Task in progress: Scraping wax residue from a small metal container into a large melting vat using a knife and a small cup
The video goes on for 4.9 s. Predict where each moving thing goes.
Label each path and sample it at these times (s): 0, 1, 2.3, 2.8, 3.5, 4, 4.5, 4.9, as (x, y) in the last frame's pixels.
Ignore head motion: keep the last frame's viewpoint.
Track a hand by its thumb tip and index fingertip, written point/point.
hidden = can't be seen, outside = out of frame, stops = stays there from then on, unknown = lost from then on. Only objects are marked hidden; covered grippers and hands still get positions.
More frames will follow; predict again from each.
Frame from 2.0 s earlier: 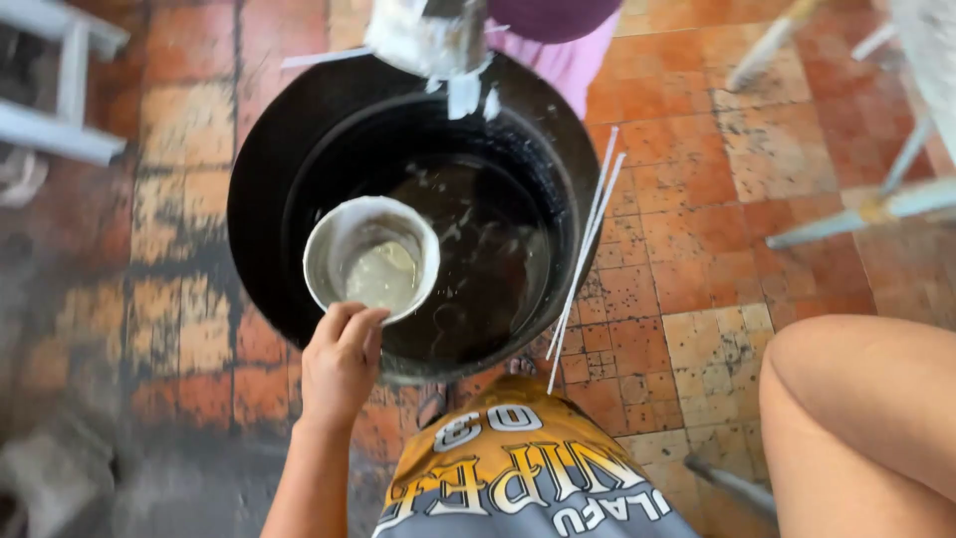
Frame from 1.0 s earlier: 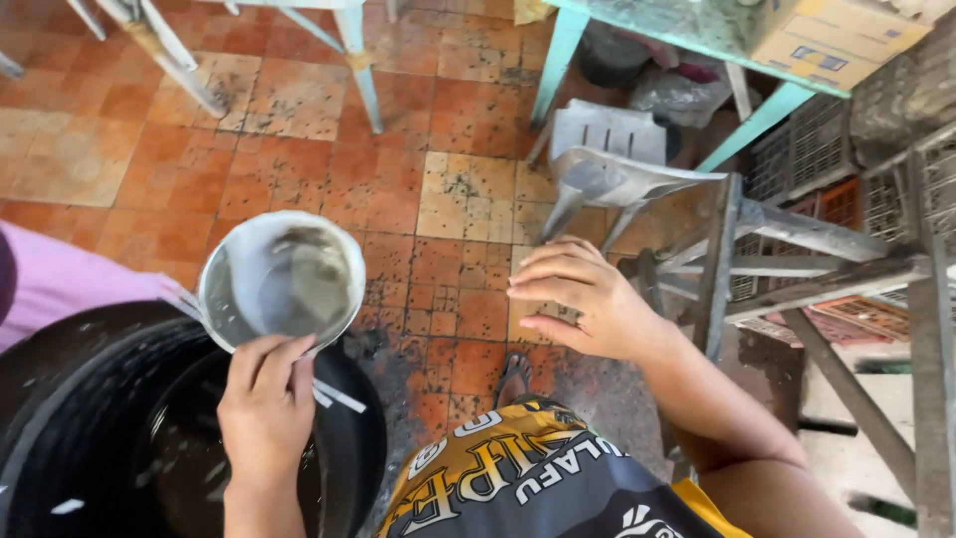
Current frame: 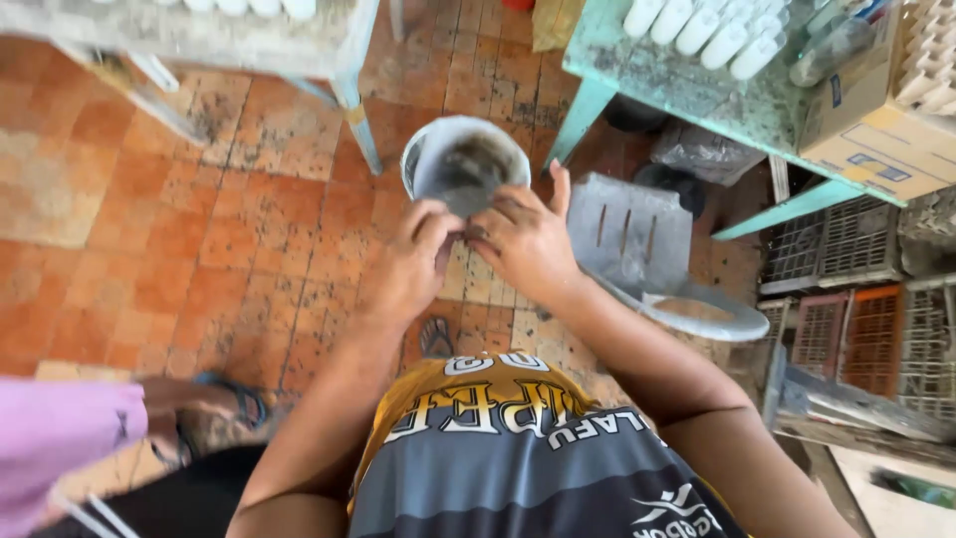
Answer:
small wax-coated metal cup: (465, 169) (660, 91) (684, 130) (681, 158) (488, 399) outside outside outside
black-handled knife: hidden hidden hidden hidden hidden (575, 389) outside outside
left hand: (455, 231)/(459, 228) (510, 68)/(513, 70) unknown
right hand: (474, 238)/(477, 221) (631, 122)/(633, 115) (645, 111)/(649, 110) (641, 134)/(646, 134) (458, 352)/(456, 355) (418, 498)/(425, 509) outside outside

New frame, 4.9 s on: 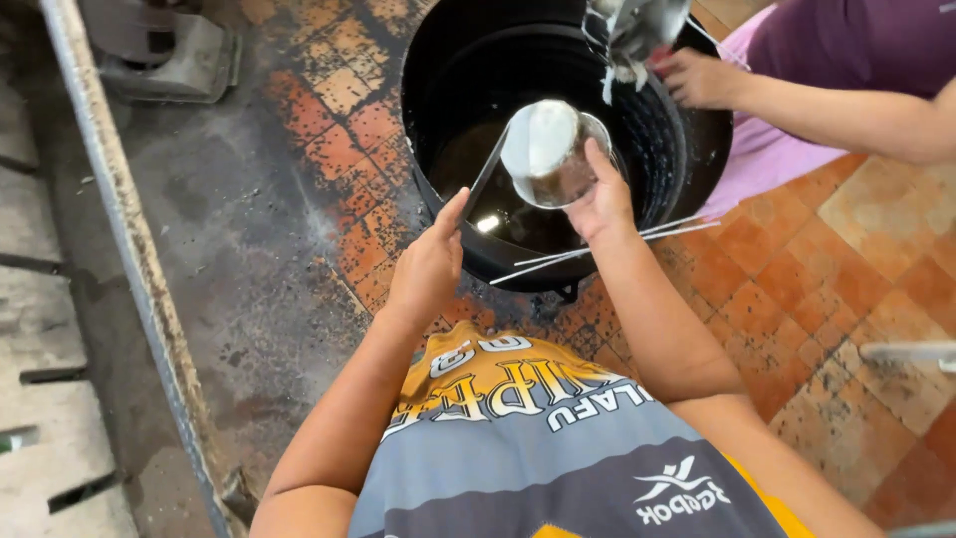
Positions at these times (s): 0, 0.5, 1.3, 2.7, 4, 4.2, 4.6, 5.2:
small wax-coated metal cup: (554, 152) (558, 150) (561, 147) (563, 151) (559, 152) (562, 158) (573, 167) (584, 158)
black-handled knife: (482, 176) (497, 176) (489, 145) (509, 133) (509, 111) (508, 137) (516, 139) (520, 127)
left hand: (450, 241)/(458, 195) (450, 220)/(482, 175) (444, 193)/(472, 157) (457, 176)/(493, 139) (456, 152)/(482, 117) (466, 161)/(498, 131) (463, 163)/(497, 137) (458, 170)/(493, 136)
right hand: (590, 144)/(585, 148) (589, 140)/(590, 159) (592, 141)/(594, 157) (595, 146)/(596, 163) (580, 169)/(587, 161) (596, 160)/(593, 167) (618, 157)/(605, 186) (630, 155)/(615, 197)

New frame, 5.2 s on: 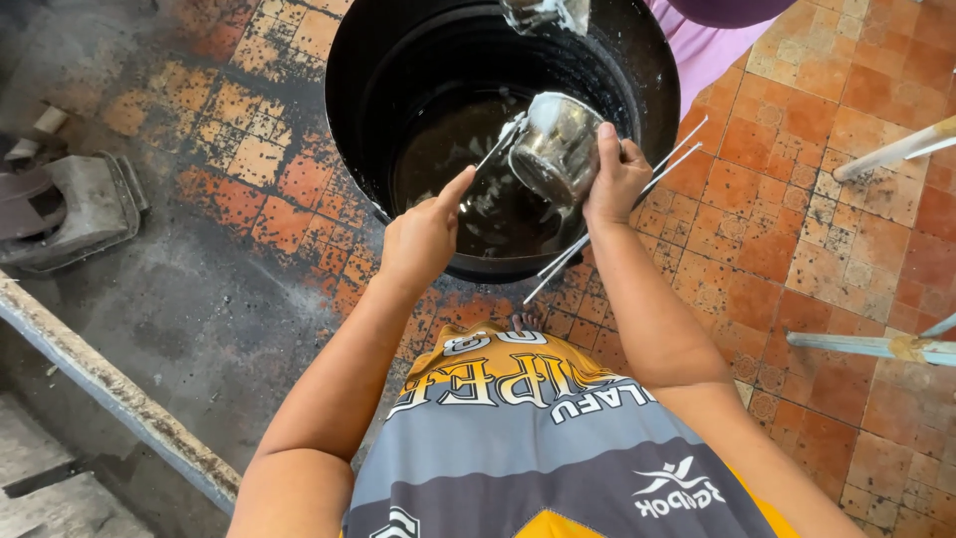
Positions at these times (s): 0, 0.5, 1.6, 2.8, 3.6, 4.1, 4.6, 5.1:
small wax-coated metal cup: (559, 148) (555, 152) (553, 149) (577, 133) (560, 131) (549, 145) (551, 145) (547, 159)
black-handled knife: (491, 152) (492, 155) (493, 158) (496, 164) (482, 149) (498, 147) (493, 149) (447, 141)
left hand: (449, 219)/(470, 173) (451, 216)/(475, 173) (464, 210)/(478, 168) (471, 214)/(483, 167) (458, 208)/(466, 162) (462, 215)/(480, 165) (455, 212)/(475, 163) (433, 203)/(434, 154)
right hand: (603, 128)/(604, 172) (597, 132)/(601, 173) (584, 133)/(595, 165) (640, 106)/(617, 135) (626, 122)/(589, 140) (604, 132)/(568, 145) (606, 127)/(579, 134) (575, 149)/(577, 138)

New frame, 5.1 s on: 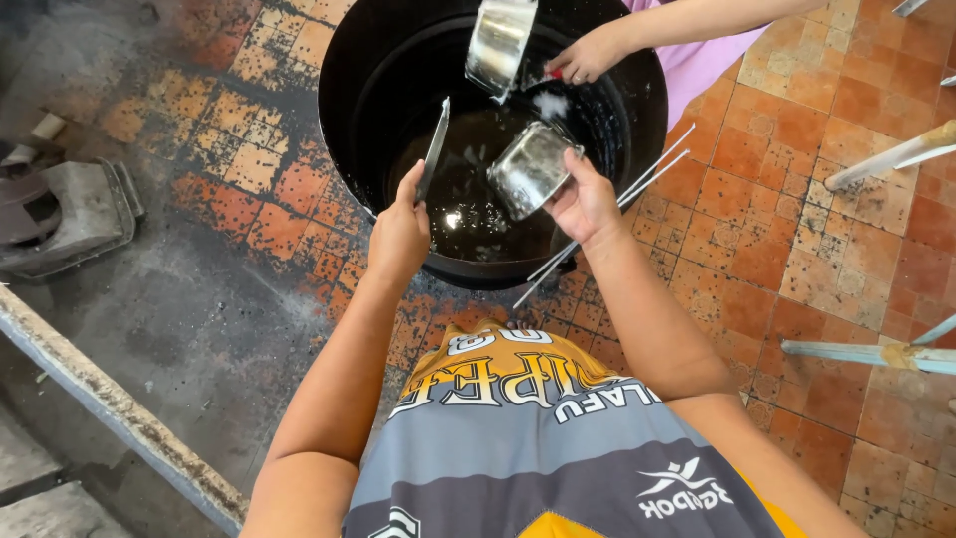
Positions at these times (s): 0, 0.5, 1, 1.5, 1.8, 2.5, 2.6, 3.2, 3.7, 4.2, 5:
small wax-coated metal cup: (533, 169) (554, 159) (553, 157) (551, 151) (547, 147) (536, 160) (534, 160) (536, 153) (551, 156) (548, 139) (536, 141)
black-handled knife: (433, 151) (472, 156) (508, 170) (496, 168) (480, 159) (483, 158) (470, 170) (465, 176) (470, 182) (471, 180) (454, 158)
left hand: (420, 211)/(420, 164) (441, 220)/(452, 171) (453, 230)/(480, 182) (451, 233)/(473, 184) (445, 232)/(464, 181) (442, 228)/(463, 178) (440, 227)/(456, 180) (447, 228)/(453, 182) (443, 231)/(453, 188) (453, 239)/(460, 189) (436, 231)/(440, 180)
right hand: (561, 160)/(563, 149) (621, 142)/(586, 156) (618, 123)/(594, 134) (615, 119)/(588, 149) (614, 119)/(586, 148) (594, 128)/(577, 173) (601, 124)/(576, 173) (611, 116)/(577, 153) (613, 115)/(579, 131) (622, 111)/(587, 101) (600, 118)/(563, 125)

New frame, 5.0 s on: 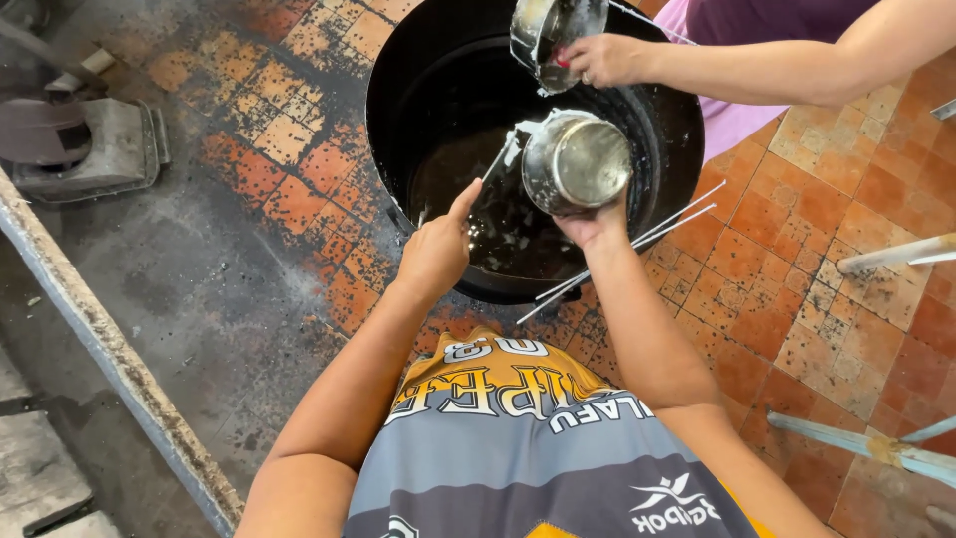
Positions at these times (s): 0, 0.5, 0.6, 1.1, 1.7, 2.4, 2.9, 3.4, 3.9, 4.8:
small wax-coated metal cup: (575, 163) (566, 174) (567, 175) (550, 195) (528, 195) (552, 167) (576, 179) (569, 177) (577, 159) (591, 145)
black-handled knife: (494, 163) (497, 168) (497, 166) (481, 164) (506, 155) (481, 177) (477, 164) (487, 154) (476, 161) (483, 143)
left hand: (462, 230)/(476, 181) (462, 235)/(483, 187) (460, 233)/(483, 183) (447, 225)/(465, 180) (465, 224)/(487, 174) (462, 214)/(468, 178) (432, 184)/(464, 170) (427, 183)/(479, 163) (423, 185)/(471, 169) (434, 194)/(457, 164)
right hand: (642, 153)/(603, 153) (624, 162)/(587, 170) (623, 162)/(585, 173) (615, 157)/(582, 181) (563, 183)/(561, 201) (606, 165)/(596, 180) (597, 133)/(608, 166) (577, 124)/(609, 164) (618, 107)/(625, 138) (636, 121)/(607, 113)

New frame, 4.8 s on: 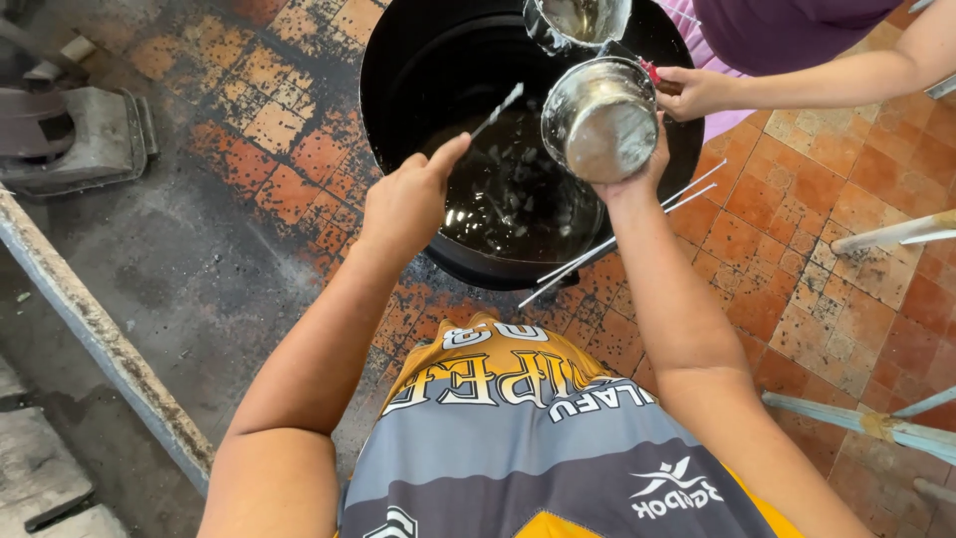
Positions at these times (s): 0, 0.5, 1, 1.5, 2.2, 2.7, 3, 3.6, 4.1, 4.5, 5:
small wax-coated metal cup: (600, 120) (612, 112) (614, 117) (611, 119) (599, 117) (577, 129) (592, 122) (572, 138) (553, 150) (558, 148) (557, 139)
black-handled knife: (490, 118) (477, 149) (501, 163) (510, 157) (507, 164) (496, 150) (501, 151) (473, 123) (499, 126) (483, 146) (526, 147)
left hand: (440, 172)/(463, 140) (449, 183)/(456, 147) (467, 195)/(478, 165) (476, 195)/(489, 165) (477, 199)/(484, 166) (461, 184)/(469, 153) (465, 188)/(472, 159) (450, 168)/(457, 141) (476, 181)/(480, 139) (468, 189)/(469, 153) (481, 196)/(502, 163)
right hand: (647, 94)/(616, 86) (644, 97)/(611, 89) (635, 99)/(599, 91) (622, 99)/(585, 93) (624, 104)/(583, 98) (620, 107)/(578, 103) (631, 104)/(587, 99) (642, 115)/(593, 107) (614, 118)/(594, 149) (616, 117)/(597, 146) (596, 118)/(596, 155)

